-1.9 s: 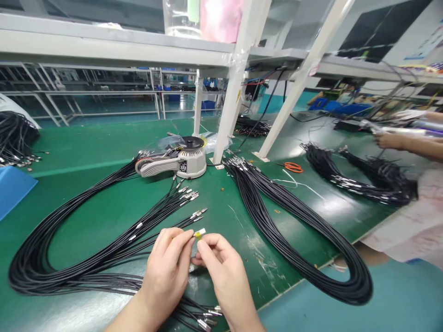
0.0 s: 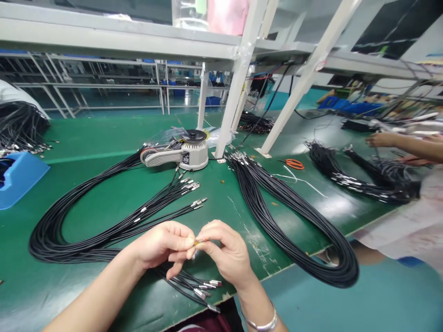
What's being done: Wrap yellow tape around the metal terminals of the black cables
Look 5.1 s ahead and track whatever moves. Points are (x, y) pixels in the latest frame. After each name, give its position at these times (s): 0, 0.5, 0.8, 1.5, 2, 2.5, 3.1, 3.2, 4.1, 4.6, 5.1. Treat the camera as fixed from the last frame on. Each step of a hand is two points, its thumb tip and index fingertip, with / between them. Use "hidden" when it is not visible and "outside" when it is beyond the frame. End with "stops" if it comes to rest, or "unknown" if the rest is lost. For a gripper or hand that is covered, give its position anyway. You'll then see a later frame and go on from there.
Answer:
black cable with metal terminal: (197, 242) (211, 243) (214, 249) (208, 248) (210, 250) (213, 258) (196, 203) (197, 204) (203, 220) (200, 222) (196, 216)
small piece of yellow tape: (196, 243) (202, 245) (205, 246) (212, 248) hidden hidden hidden hidden hidden hidden hidden
left hand: (199, 242)/(193, 259) (211, 245)/(212, 255) (212, 245)/(215, 259) (205, 248)/(206, 261) (208, 249)/(204, 263) (211, 255)/(210, 271) (191, 206)/(193, 210) (192, 207)/(194, 211) (201, 224)/(207, 225) (196, 226)/(201, 228) (193, 225)/(198, 227)
right hand: (199, 241)/(197, 243) (214, 239)/(215, 248) (216, 245)/(217, 254) (217, 244)/(219, 254) (217, 247)/(218, 258) (217, 255)/(222, 267) (232, 243)/(228, 250) (226, 219)/(222, 222) (206, 214)/(206, 220) (218, 263)/(215, 265) (216, 279)/(214, 286)

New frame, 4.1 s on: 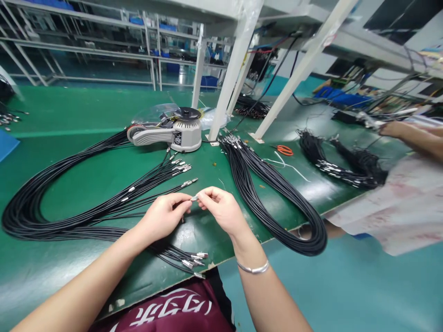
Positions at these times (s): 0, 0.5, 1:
left hand: (192, 202)/(198, 203) (186, 203)/(191, 205) (184, 202)/(188, 204)
right hand: (197, 192)/(197, 198) (207, 237)/(204, 239) (204, 251)/(202, 257)

